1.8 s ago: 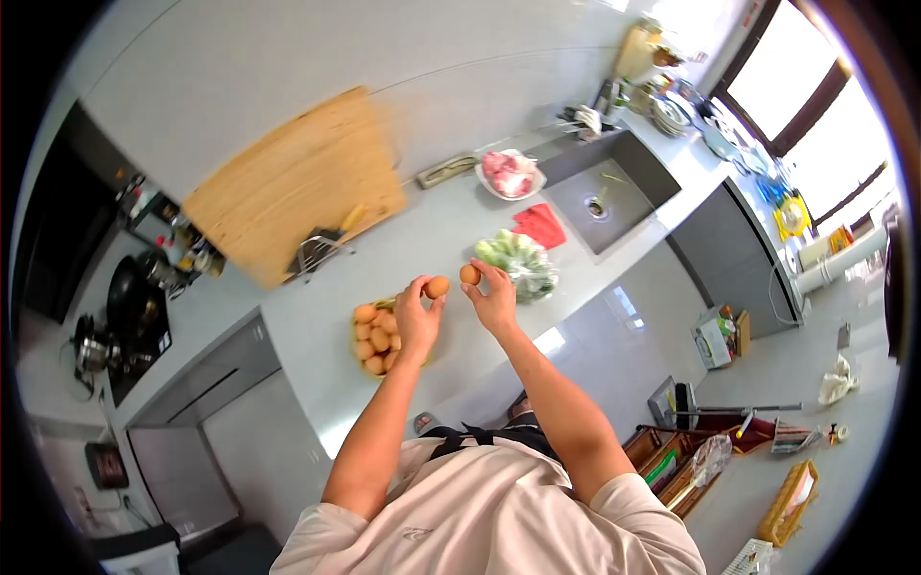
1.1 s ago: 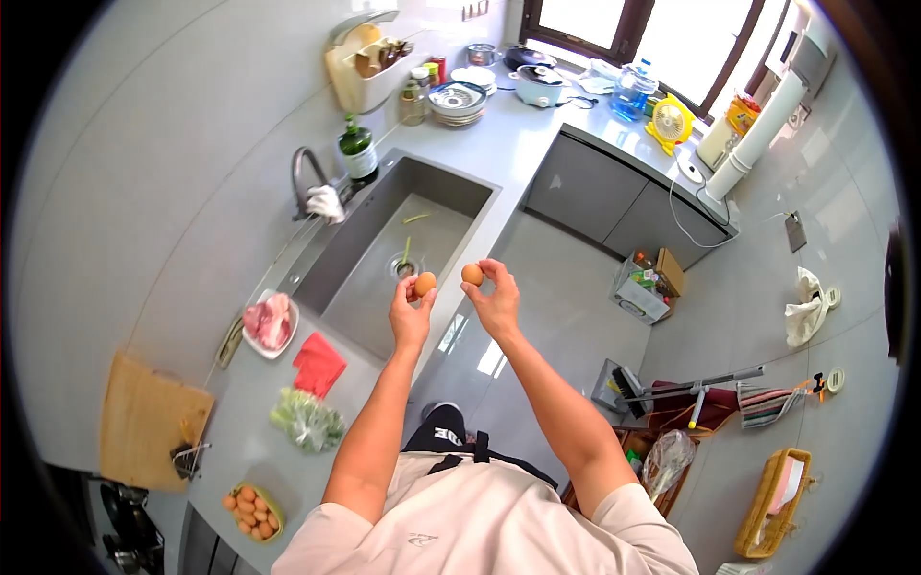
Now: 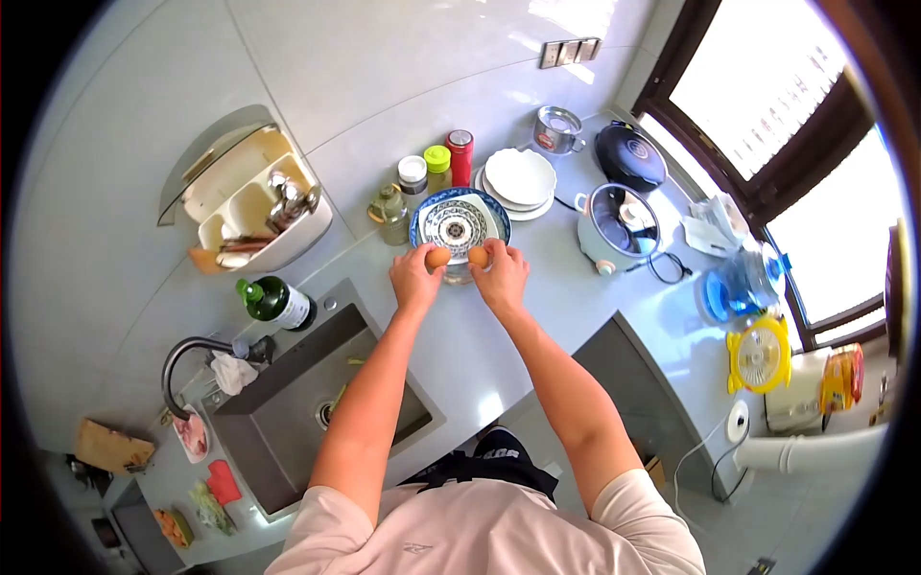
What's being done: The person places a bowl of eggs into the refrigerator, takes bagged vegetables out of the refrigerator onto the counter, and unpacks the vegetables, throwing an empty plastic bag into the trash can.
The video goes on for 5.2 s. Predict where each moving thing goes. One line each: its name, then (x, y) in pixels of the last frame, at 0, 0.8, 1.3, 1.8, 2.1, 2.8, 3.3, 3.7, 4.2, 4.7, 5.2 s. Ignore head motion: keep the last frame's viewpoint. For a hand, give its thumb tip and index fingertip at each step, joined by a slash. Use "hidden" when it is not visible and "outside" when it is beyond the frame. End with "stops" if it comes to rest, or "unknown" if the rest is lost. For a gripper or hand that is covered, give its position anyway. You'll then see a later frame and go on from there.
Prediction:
brown egg: (478, 256) (449, 234) (463, 242) (463, 242) hidden hidden hidden hidden hidden hidden hidden
left hand: (443, 270)/(434, 249) (433, 264)/(425, 236) (268, 485)/(246, 476) (225, 569)/(213, 568) (203, 573)/(197, 571) (174, 545)/(168, 540) (177, 548)/(171, 542) (172, 541)/(170, 537) (174, 540)/(176, 534) (172, 537)/(175, 531) (169, 559)/(171, 552)
right hand: (473, 268)/(487, 247) (463, 248)/(467, 218) (285, 467)/(267, 449) (224, 553)/(214, 547) (198, 549)/(194, 544) (157, 522)/(151, 512) (175, 546)/(165, 539) (180, 536)/(177, 524) (175, 529)/(174, 518) (173, 520)/(176, 513) (159, 533)/(161, 528)

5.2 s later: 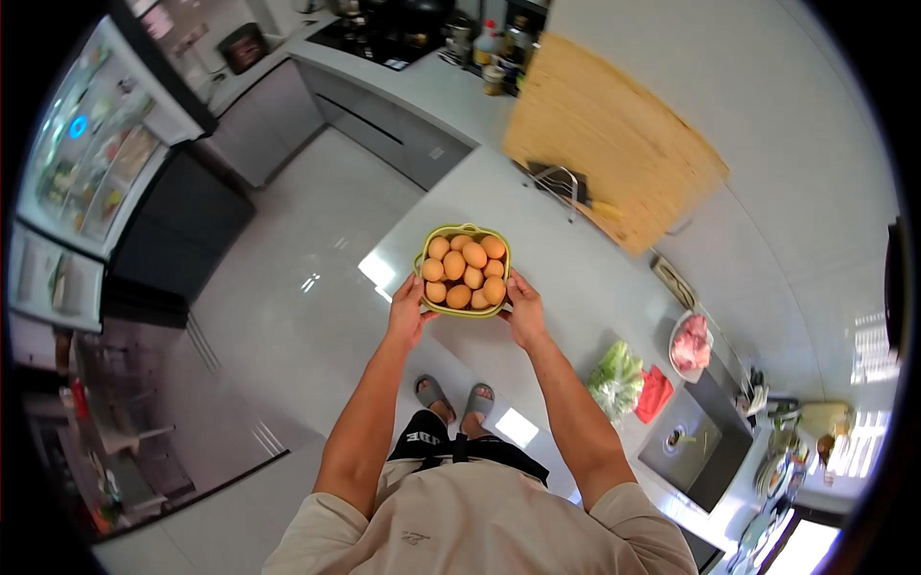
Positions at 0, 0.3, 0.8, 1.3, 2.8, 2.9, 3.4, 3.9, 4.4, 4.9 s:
yellow-green bowl of eggs: (465, 272) (333, 245) (132, 226) (83, 203) (70, 149) (71, 148) (65, 148) stops
left hand: (418, 278)/(422, 271) (298, 266)/(306, 257) (128, 251)/(135, 243) (83, 226)/(87, 220) (69, 161)/(73, 158) (70, 160)/(74, 157) (76, 157)/(71, 155) (78, 164)/(75, 154) (76, 167)/(71, 161) (53, 181)/(47, 177)
right hand: (511, 279)/(505, 268) (387, 237)/(382, 229) (168, 202)/(170, 198) (108, 181)/(108, 181) (87, 130)/(87, 130) (88, 129)/(89, 128) (81, 146)/(81, 144) (85, 152)/(79, 147) (82, 155)/(76, 152) (57, 163)/(53, 161)

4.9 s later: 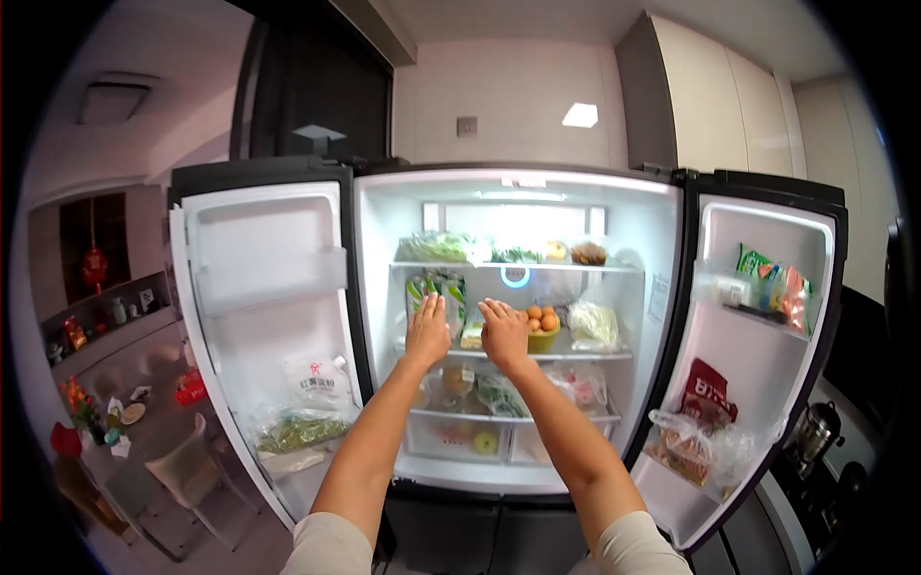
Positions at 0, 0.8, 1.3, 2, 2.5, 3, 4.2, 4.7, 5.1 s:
bag of coiled long green vegetables: (440, 249) (440, 249) (445, 247) (456, 257) (460, 293) (469, 370) (626, 561) hidden hidden
silver blister pack: hidden hidden hidden (424, 248) (436, 264) (441, 338) (607, 511) hidden hidden
left hand: (445, 326)/(440, 298) (431, 278)/(427, 252) (433, 278)/(426, 252) (429, 252)/(402, 249) (434, 284)/(416, 273) (433, 362)/(427, 361) (581, 537)/(583, 534) unknown
right hand: (488, 322)/(482, 303) (472, 259)/(474, 244) (473, 255)/(472, 255) (474, 274)/(476, 273) (492, 287)/(490, 289) (483, 381)/(495, 358) outside/(670, 561) unknown

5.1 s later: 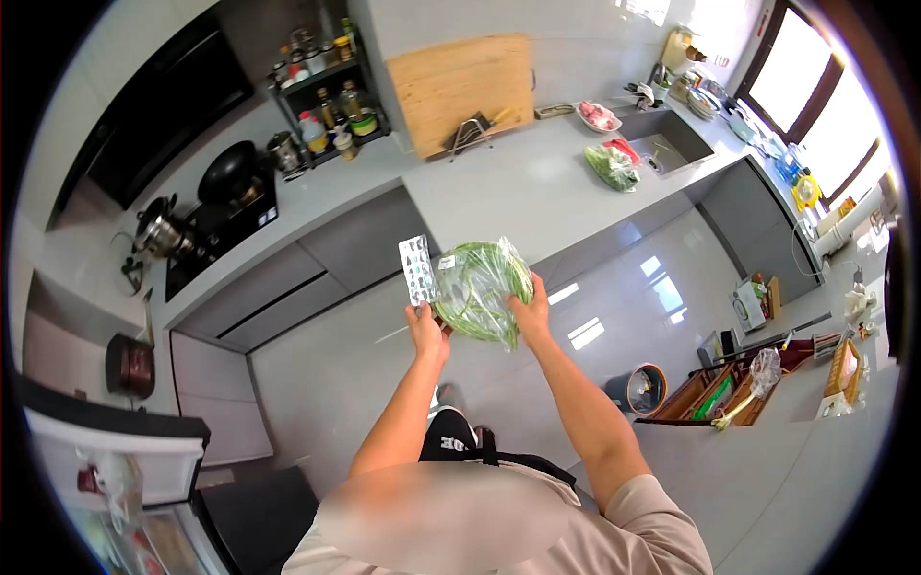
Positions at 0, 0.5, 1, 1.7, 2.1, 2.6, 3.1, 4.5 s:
bag of coiled long green vegetables: (479, 290) (511, 222) stops
silver blister pack: (417, 270) (469, 206) (427, 229) (261, 506) outside outside outside hidden
left hand: (424, 301)/(425, 301) (470, 231)/(470, 231) (429, 255)/(429, 254) (311, 521)/(292, 520) outside outside unknown
right hand: (509, 297)/(523, 273) (534, 229)/(547, 213) (456, 237)/(457, 231) (283, 498)/(281, 495) outside outside outside outside

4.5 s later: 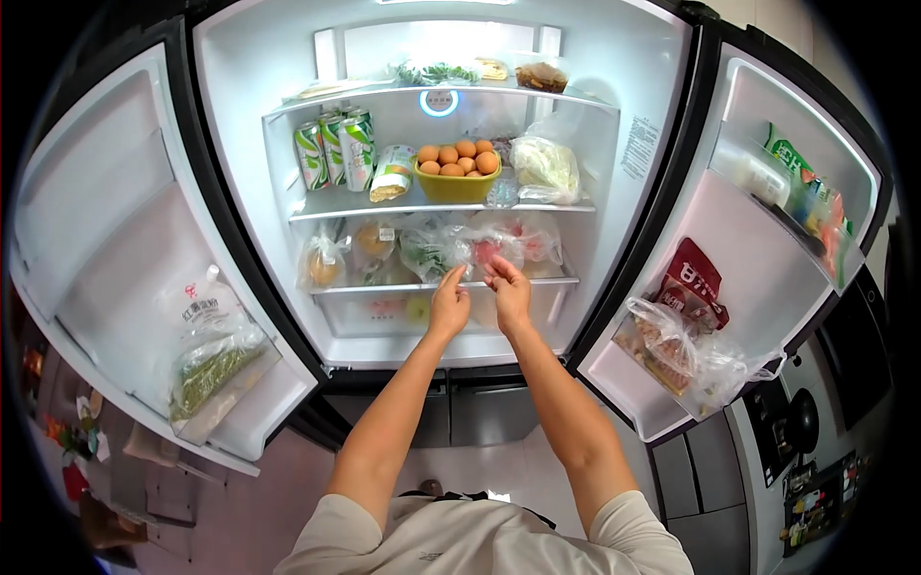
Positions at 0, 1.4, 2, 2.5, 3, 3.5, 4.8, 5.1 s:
clear plastic bag of small green vegetables: (725, 374) (725, 374) (725, 374) (725, 374) (725, 374) (720, 368) (749, 540) outside
left hand: (462, 292)/(463, 266) (421, 310)/(424, 285) (407, 331)/(404, 306) (440, 369)/(440, 340) (581, 370)/(597, 344) (681, 381)/(704, 359) (751, 536)/(752, 538) outside
right hand: (495, 277)/(493, 257) (452, 302)/(462, 276) (446, 325)/(442, 307) (468, 376)/(462, 359) (606, 395)/(615, 378) (739, 370)/(748, 368) outside/(771, 559) outside

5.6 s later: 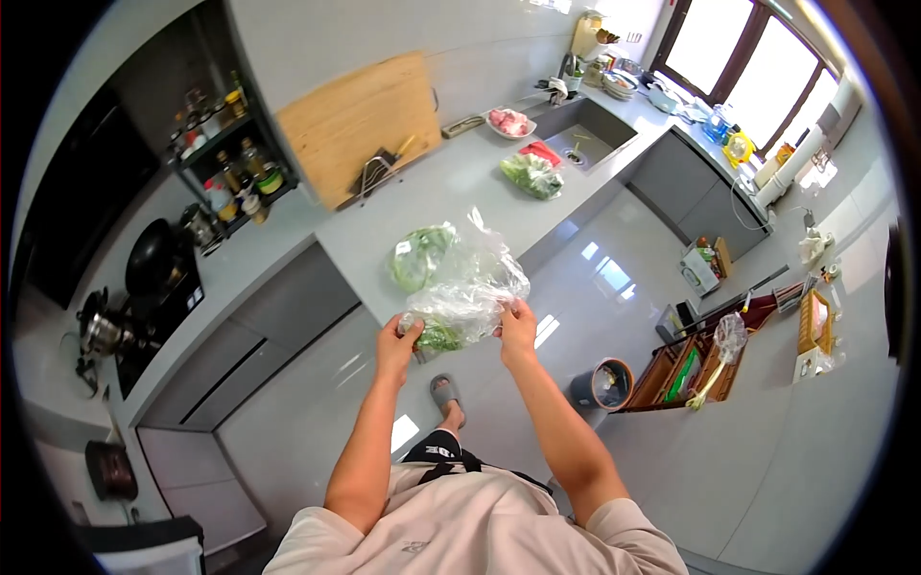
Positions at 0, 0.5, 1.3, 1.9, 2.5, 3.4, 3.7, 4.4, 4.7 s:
clear plastic bag of small green vegetables: (460, 302) (508, 228) (483, 172) (483, 172) hidden hidden hidden hidden hidden
left hand: (421, 323)/(416, 317) (478, 228)/(464, 229) (470, 198)/(446, 198) (393, 332)/(362, 339) (352, 561)/(340, 570) outside unknown
right hand: (502, 303)/(497, 300) (540, 212)/(537, 214) (510, 176)/(512, 176) (421, 252)/(418, 246) (324, 482)/(318, 479) outside outside unknown

